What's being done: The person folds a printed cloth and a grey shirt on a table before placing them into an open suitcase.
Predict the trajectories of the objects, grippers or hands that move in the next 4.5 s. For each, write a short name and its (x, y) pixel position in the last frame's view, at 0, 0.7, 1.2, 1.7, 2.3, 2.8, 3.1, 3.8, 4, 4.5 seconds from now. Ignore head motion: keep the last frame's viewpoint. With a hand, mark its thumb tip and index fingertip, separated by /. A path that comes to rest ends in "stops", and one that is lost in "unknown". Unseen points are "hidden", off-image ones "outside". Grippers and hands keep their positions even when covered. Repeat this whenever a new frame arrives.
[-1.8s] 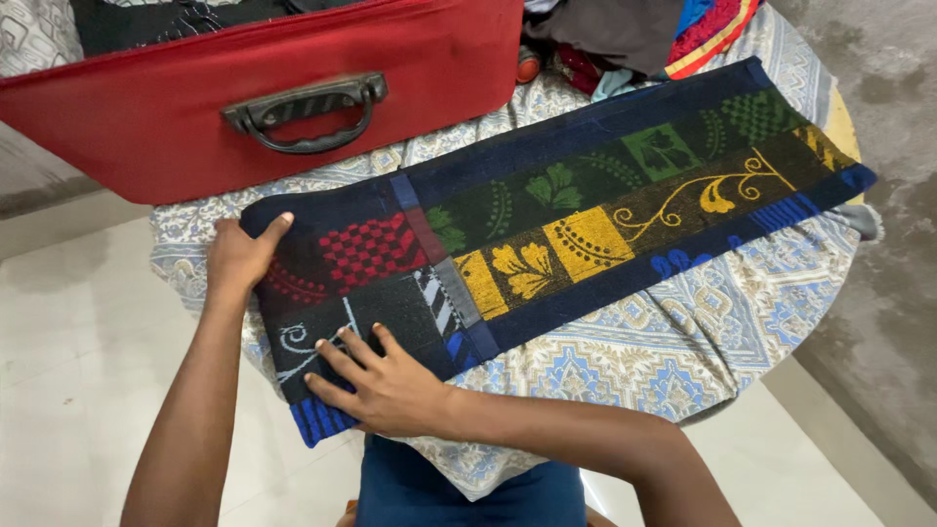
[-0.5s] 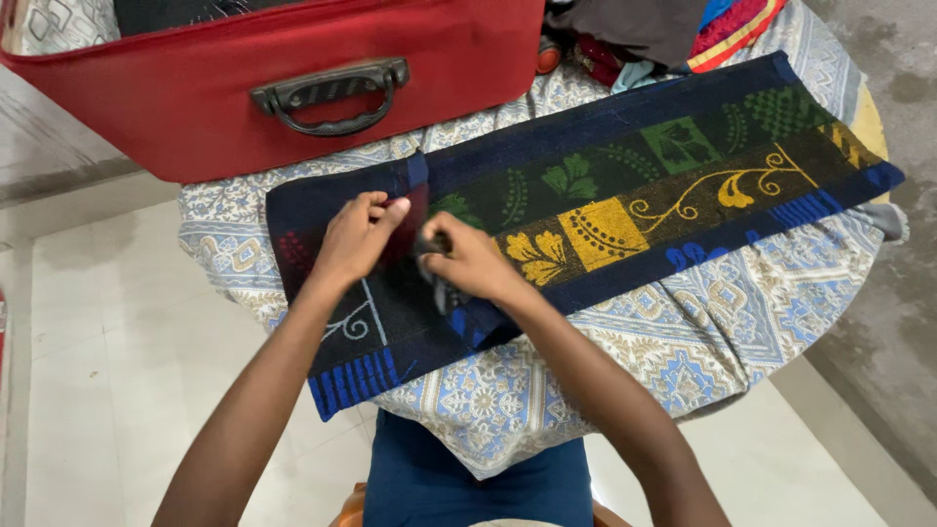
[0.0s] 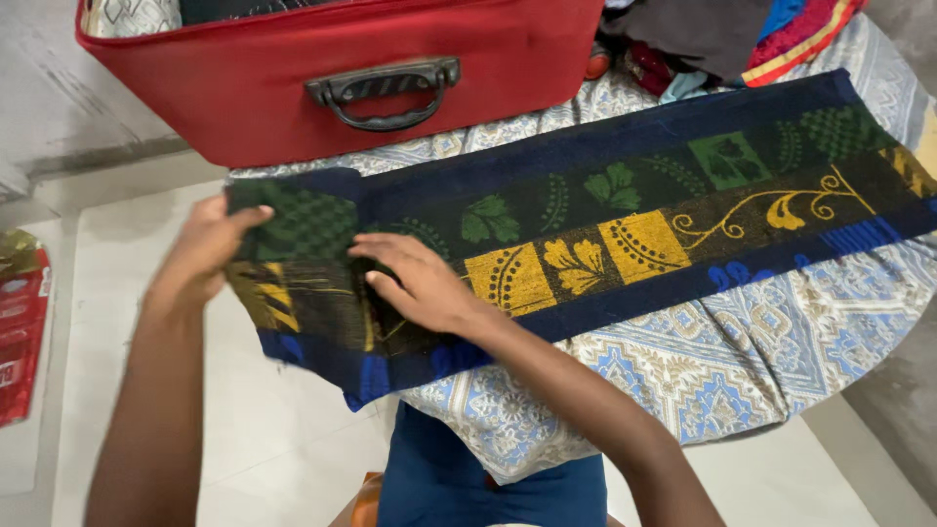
dark blue printed cloth: (586, 228) (601, 230) (623, 231) (626, 229) (613, 218) (621, 229) stops
left hand: (265, 212)/(272, 201) (354, 190)/(349, 158) (414, 254)/(366, 234) (395, 310)/(379, 292) (460, 292)/(453, 290) (325, 189)/(313, 187) (364, 223)/(332, 188) (421, 260)/(391, 210) (454, 261)/(426, 208) (466, 219)/(430, 189)
right hand: (370, 280)/(353, 251) (439, 289)/(438, 247) (490, 229)/(496, 212) (449, 191)/(442, 156) (459, 179)/(457, 143) (456, 191)/(470, 145) (471, 261)/(506, 237) (503, 325)/(522, 277) (491, 319)/(513, 262) (484, 313)/(453, 282)

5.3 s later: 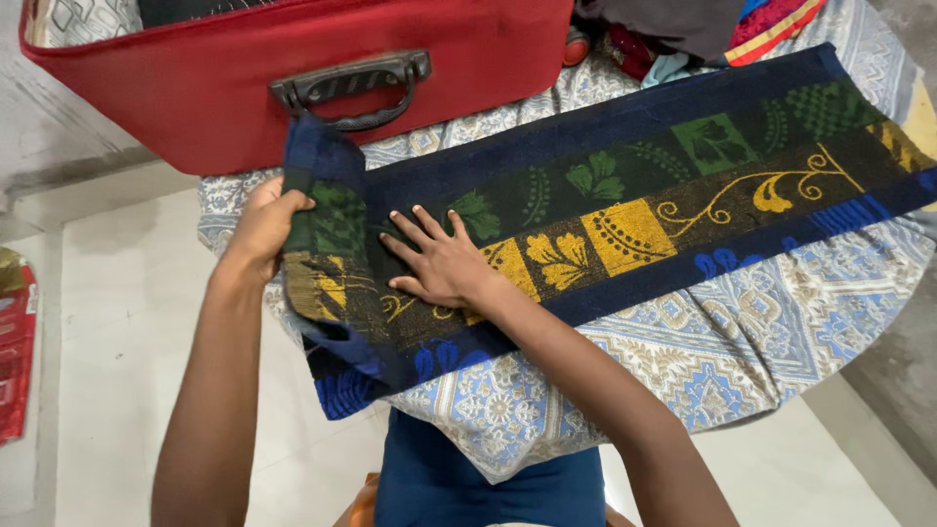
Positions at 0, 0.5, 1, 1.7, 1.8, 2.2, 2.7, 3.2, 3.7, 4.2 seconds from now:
left hand: (307, 199)/(319, 191) (384, 219)/(381, 187) (424, 259)/(404, 204) (429, 188)/(407, 165) (432, 186)/(408, 162) (418, 159)/(397, 148) (404, 171)/(391, 146) (300, 196)/(284, 185) (301, 214)/(268, 218) (312, 101)/(326, 102)
right hand: (390, 282)/(384, 234) (425, 264)/(406, 230) (427, 331)/(421, 264) (469, 339)/(477, 283) (472, 340)/(477, 286) (467, 324)/(467, 282) (478, 327)/(491, 294) (393, 429)/(367, 362) (322, 400)/(299, 375) (418, 332)/(417, 291)

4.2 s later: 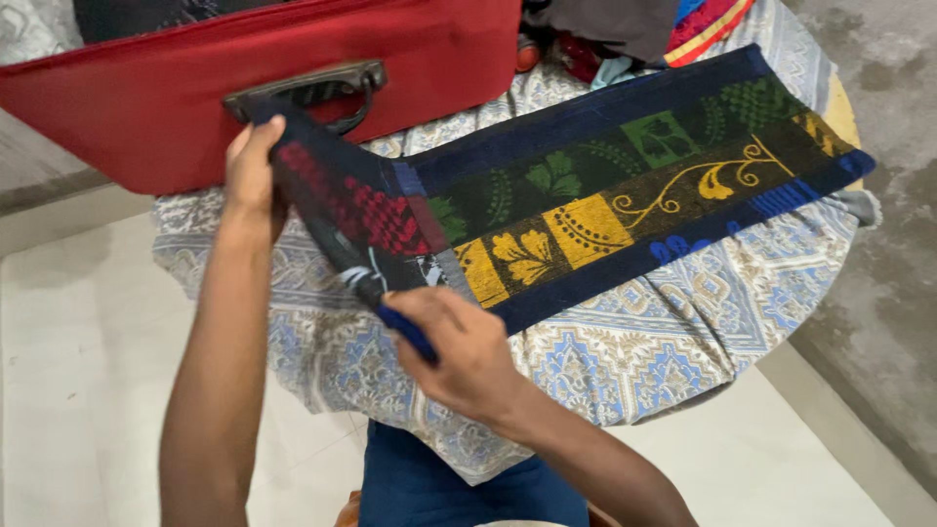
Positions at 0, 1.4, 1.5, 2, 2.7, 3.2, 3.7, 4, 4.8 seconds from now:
dark blue printed cloth: (556, 214) (647, 185) (643, 185) (656, 178) (644, 190) (642, 192) (644, 185) (612, 188) (526, 245)
left hand: (276, 119)/(290, 118) (496, 206)/(446, 193) (498, 211)/(450, 193) (518, 237)/(477, 199) (497, 230)/(473, 219) (498, 222)/(472, 205) (487, 210)/(452, 167) (404, 181)/(366, 114) (319, 249)/(314, 237)
right hand: (397, 338)/(392, 298) (617, 200)/(616, 221) (610, 197)/(612, 210) (624, 194)/(648, 184) (802, 193)/(833, 195) (835, 146)/(851, 144) (859, 119)/(892, 70) (847, 145)/(887, 96) (837, 219)/(875, 218)

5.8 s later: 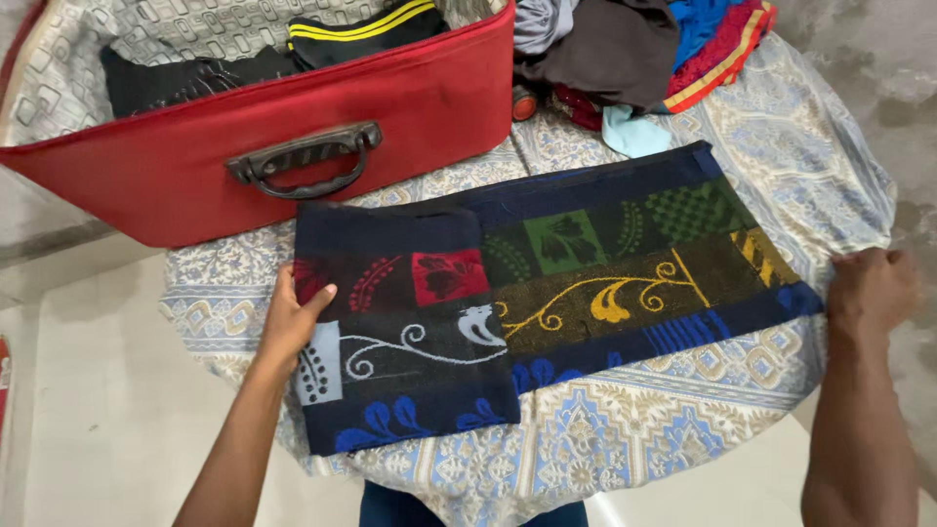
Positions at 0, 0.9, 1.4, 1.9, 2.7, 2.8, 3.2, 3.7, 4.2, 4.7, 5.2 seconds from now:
left hand: (333, 290)/(313, 268) (384, 234)/(360, 206) (481, 227)/(463, 210) (469, 194)/(450, 185) (350, 233)/(327, 205) (351, 240)/(328, 212) (369, 450)/(370, 381) (343, 447)/(349, 391) (352, 427)/(350, 402) (324, 432)/(321, 415) (333, 371)/(306, 351)
right hand: (837, 261)/(848, 266) (625, 243)/(634, 241) (491, 369)/(513, 352) (501, 372)/(517, 332) (495, 375)/(510, 318) (493, 377)/(510, 321) (491, 381)/(500, 327) (494, 380)/(498, 337) (491, 382)/(492, 342) (479, 389)/(478, 352) (473, 391)/(479, 337)

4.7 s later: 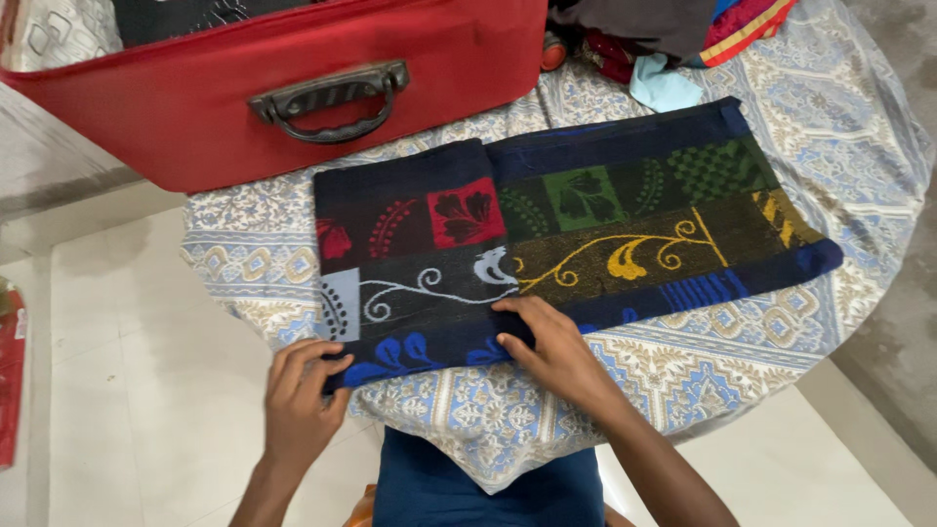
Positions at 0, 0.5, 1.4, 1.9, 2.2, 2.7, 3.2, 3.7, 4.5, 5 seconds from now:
dark blue printed cloth: (562, 240) (562, 241) (557, 240) (628, 215) (651, 210) (664, 215) stops
left hand: (344, 377)/(343, 360) (353, 319)/(326, 300) (350, 200)/(341, 168) (501, 95)/(485, 78) (621, 90)/(593, 80) (683, 214)/(664, 185) (575, 318)/(589, 279) (565, 324)/(585, 299) (568, 325)/(586, 301) (564, 272)/(562, 252)
right hand: (500, 340)/(500, 305) (493, 342)/(502, 290) (486, 363)/(475, 303) (593, 263)/(554, 233) (580, 265)/(562, 261) (777, 256)/(806, 247) (729, 267)/(742, 239) (731, 279)/(725, 259) (696, 266)/(725, 246) (715, 217)/(712, 201)

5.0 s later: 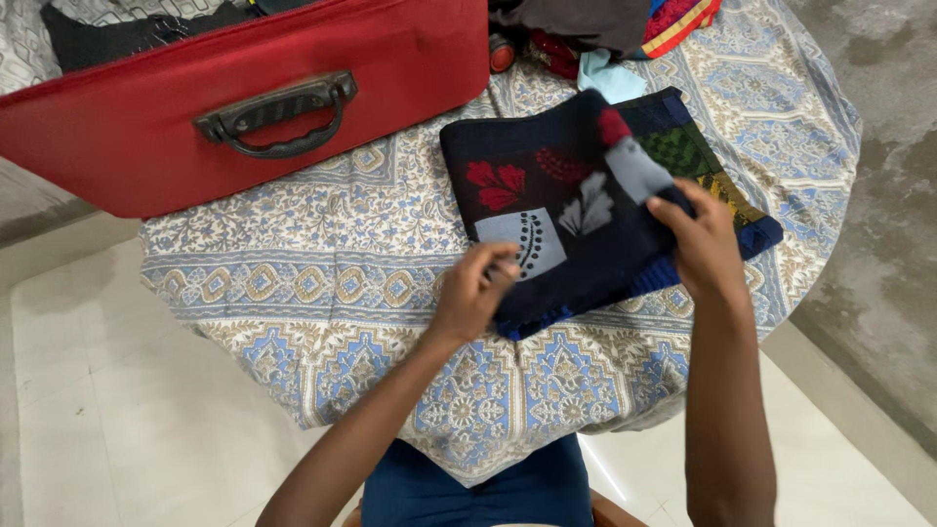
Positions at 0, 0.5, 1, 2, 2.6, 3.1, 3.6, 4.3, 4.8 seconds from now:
dark blue printed cloth: (603, 205) (510, 228) (507, 239) (453, 243) (422, 255) (453, 244) (507, 242) stops
left hand: (515, 271)/(515, 251) (258, 214)/(292, 202) (324, 294)/(287, 255) (125, 268)/(133, 251) (42, 281)/(44, 240) (210, 199)/(213, 147) (304, 300)/(291, 238) (369, 393)/(354, 347) (289, 253)/(241, 247)
right hand: (654, 205)/(651, 189) (295, 309)/(292, 270) (438, 256)/(466, 240) (329, 289)/(322, 261) (361, 311)/(354, 272) (337, 253)/(313, 224) (414, 210)/(404, 198) (404, 193)/(422, 154) (418, 291)/(416, 229)

